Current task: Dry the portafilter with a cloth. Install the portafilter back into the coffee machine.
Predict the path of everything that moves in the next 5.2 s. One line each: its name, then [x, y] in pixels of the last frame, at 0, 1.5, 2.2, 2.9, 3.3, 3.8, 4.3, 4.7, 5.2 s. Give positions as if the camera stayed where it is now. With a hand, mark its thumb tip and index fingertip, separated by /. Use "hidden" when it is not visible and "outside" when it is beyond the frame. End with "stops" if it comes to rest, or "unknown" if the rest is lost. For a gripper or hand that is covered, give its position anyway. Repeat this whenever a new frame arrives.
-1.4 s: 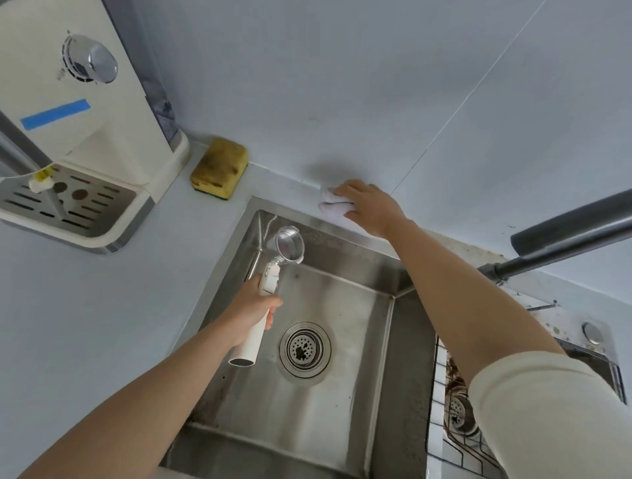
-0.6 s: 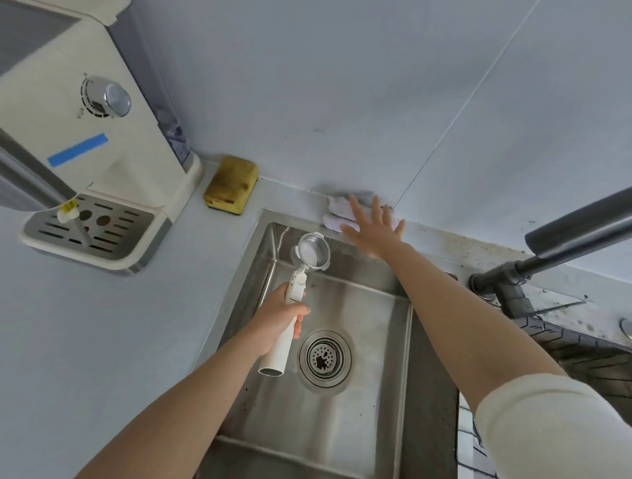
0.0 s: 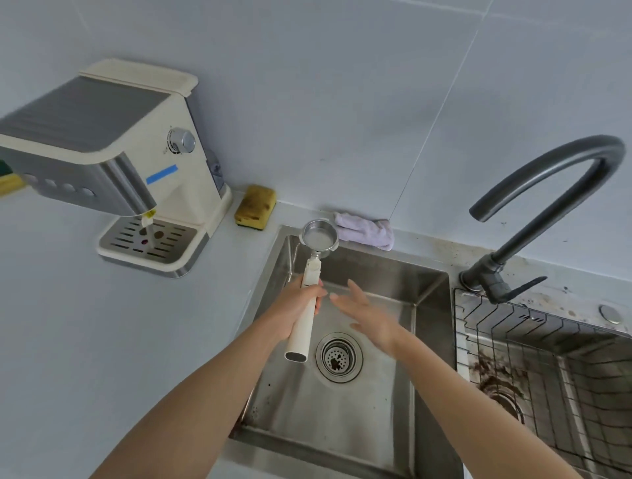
portafilter with cream handle: [310, 282] [70, 281] [50, 253] [37, 225] [49, 216] [51, 205] stops
left hand: [325, 295]/[323, 290] [66, 291]/[83, 277] [46, 261]/[53, 267] [27, 249]/[42, 238] [32, 232]/[63, 227] [47, 220]/[59, 216] [48, 215]/[58, 213] [43, 219]/[56, 215] [40, 212]/[76, 215]
right hand: [327, 294]/[345, 276] outside/[32, 305] [8, 265]/[46, 269] [102, 134]/[116, 148] [109, 141]/[133, 165] [72, 125]/[152, 122] [88, 125]/[150, 137] [91, 125]/[140, 144] [77, 125]/[145, 135]

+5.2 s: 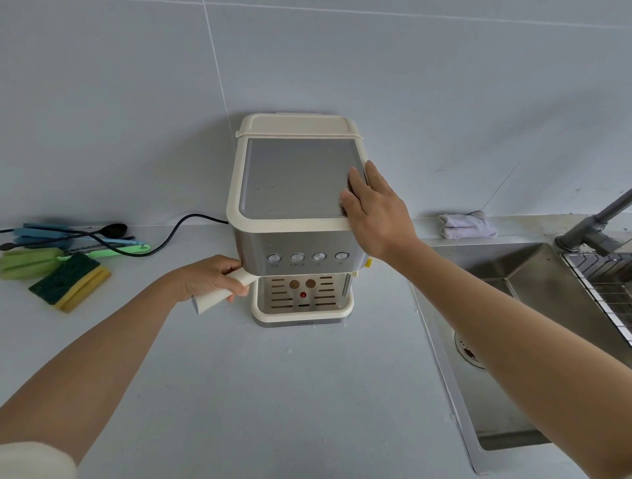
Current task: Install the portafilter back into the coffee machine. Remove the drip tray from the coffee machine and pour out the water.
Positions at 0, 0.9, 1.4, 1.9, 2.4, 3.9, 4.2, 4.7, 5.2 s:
portafilter with cream handle: [240, 278] [245, 287] [278, 307] [293, 307] [293, 307] [291, 313] stops
cream drip tray with red float: [303, 299] [303, 299] [303, 299] [303, 299] [303, 299] [306, 300] [307, 313] [327, 377] [381, 433]
slotted metal drip grate: [303, 291] [303, 291] [303, 291] [303, 291] [303, 291] [306, 293] [307, 308] [327, 373] [381, 432]
left hand: [248, 295]/[250, 288] [255, 300]/[253, 296] [291, 317]/[288, 303] [305, 313]/[300, 302] [310, 306]/[301, 301] [285, 322]/[259, 276] [282, 338]/[258, 289] [304, 425]/[277, 354] outside/[318, 392]
right hand: [347, 190]/[348, 185] [343, 185]/[346, 184] [345, 189]/[348, 185] [342, 185]/[351, 185] [351, 188]/[351, 209] [327, 327]/[342, 276] [331, 347]/[347, 285] [357, 420]/[369, 340] outside/[426, 393]

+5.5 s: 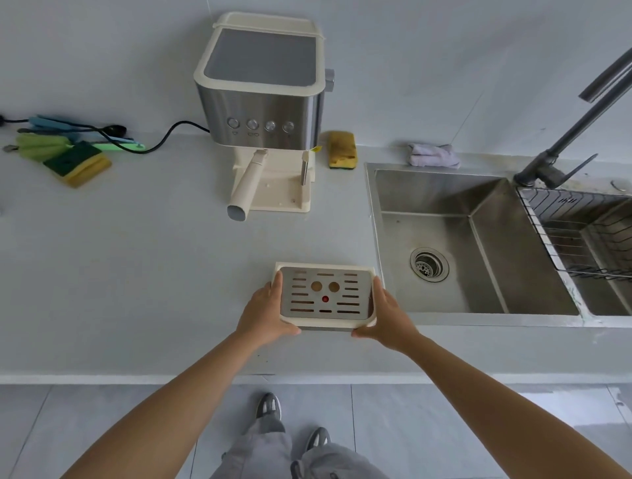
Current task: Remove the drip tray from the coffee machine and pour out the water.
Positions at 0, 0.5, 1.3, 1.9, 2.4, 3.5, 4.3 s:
slotted metal drip grate: [326, 293] [326, 293] [324, 293] [282, 278] [220, 291] [215, 301] [215, 301]
left hand: [301, 331]/[279, 267] [308, 318]/[293, 258] [316, 318]/[317, 282] [273, 301]/[273, 273] [206, 314]/[209, 286] [269, 318]/[253, 254] [294, 327]/[284, 257]
right hand: [348, 334]/[368, 274] [352, 322]/[367, 267] [331, 319]/[328, 288] [293, 307]/[289, 272] [230, 317]/[228, 284] [295, 313]/[310, 247] [340, 331]/[379, 269]

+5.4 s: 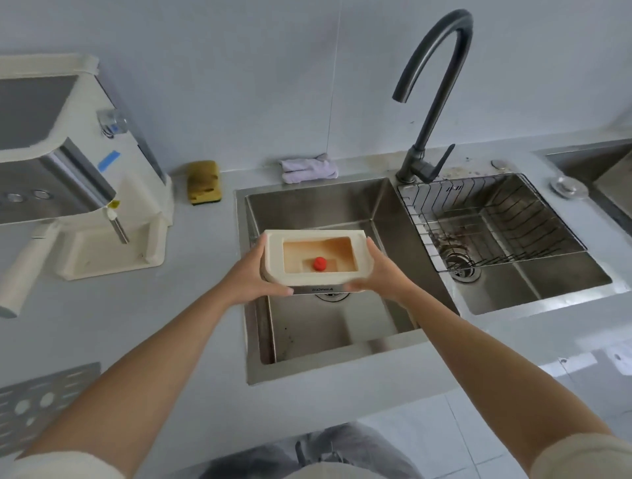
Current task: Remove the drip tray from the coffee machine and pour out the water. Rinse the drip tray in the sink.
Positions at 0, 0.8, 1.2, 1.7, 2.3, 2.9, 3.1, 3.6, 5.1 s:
cream drip tray with red float: [317, 260] [346, 240] [338, 242] [332, 247] [326, 257] [327, 251] [333, 238] [331, 232] [379, 202]
left hand: [293, 292]/[274, 229] [323, 255]/[298, 215] [317, 238]/[298, 214] [322, 224]/[300, 218] [315, 219]/[282, 227] [307, 218]/[286, 229] [309, 217]/[298, 224] [290, 223]/[298, 232] [332, 203]/[336, 207]
right hand: [341, 291]/[346, 244] [367, 264]/[368, 236] [357, 260]/[352, 252] [347, 263]/[342, 279] [347, 256]/[341, 296] [348, 243]/[353, 277] [352, 241]/[362, 264] [349, 263]/[365, 220] [437, 137]/[426, 153]

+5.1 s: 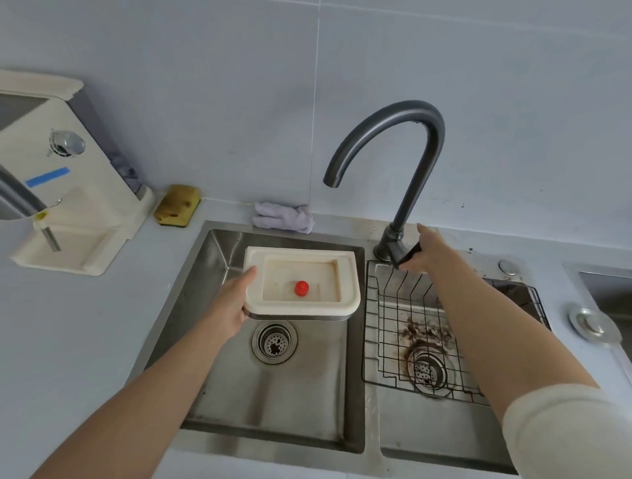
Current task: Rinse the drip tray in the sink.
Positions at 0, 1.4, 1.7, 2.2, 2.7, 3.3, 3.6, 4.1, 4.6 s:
cream drip tray with red float: [301, 282] [286, 272] [283, 272] [291, 272] [315, 271] [338, 267] [341, 260] [341, 245] [324, 249]
left hand: [257, 267]/[263, 272] [244, 261]/[249, 263] [241, 260]/[247, 261] [248, 258]/[256, 262] [271, 254]/[276, 262] [295, 250]/[300, 257] [298, 243]/[302, 248] [298, 229]/[299, 224] [285, 223]/[283, 224]
right hand: [414, 222]/[395, 236] [413, 243]/[412, 245] [371, 247]/[378, 258] [333, 265]/[336, 262] [356, 264]/[359, 260] [381, 260]/[380, 258] [385, 257]/[385, 250] [387, 247]/[390, 230] [369, 255]/[365, 244]

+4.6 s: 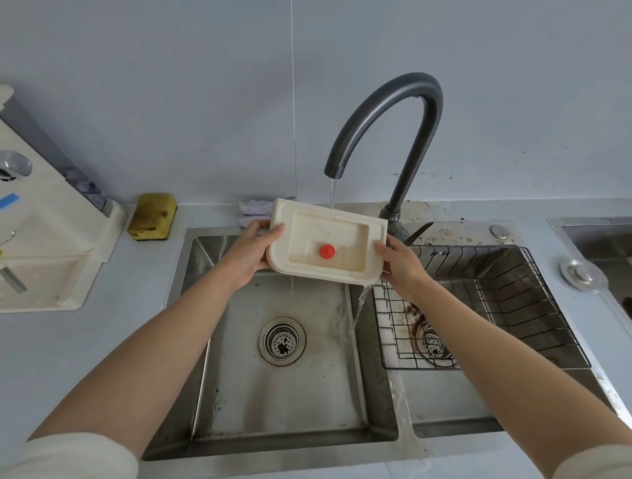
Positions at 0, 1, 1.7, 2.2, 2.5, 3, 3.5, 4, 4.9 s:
cream drip tray with red float: [327, 243] [332, 240] [356, 225] [342, 231] [323, 231] [317, 232] [306, 231] [296, 230] [323, 226]
left hand: [283, 223]/[281, 224] [295, 212]/[288, 208] [319, 194]/[314, 191] [300, 208]/[295, 200] [276, 215]/[274, 205] [268, 232]/[270, 225] [260, 236]/[263, 229] [252, 234]/[256, 230] [274, 222]/[277, 219]
right hand: [374, 243]/[367, 231] [378, 251]/[372, 240] [401, 239]/[395, 229] [390, 238]/[388, 223] [373, 230]/[371, 214] [367, 210]/[363, 194] [351, 204]/[349, 189] [342, 206]/[341, 192] [373, 207]/[371, 196]

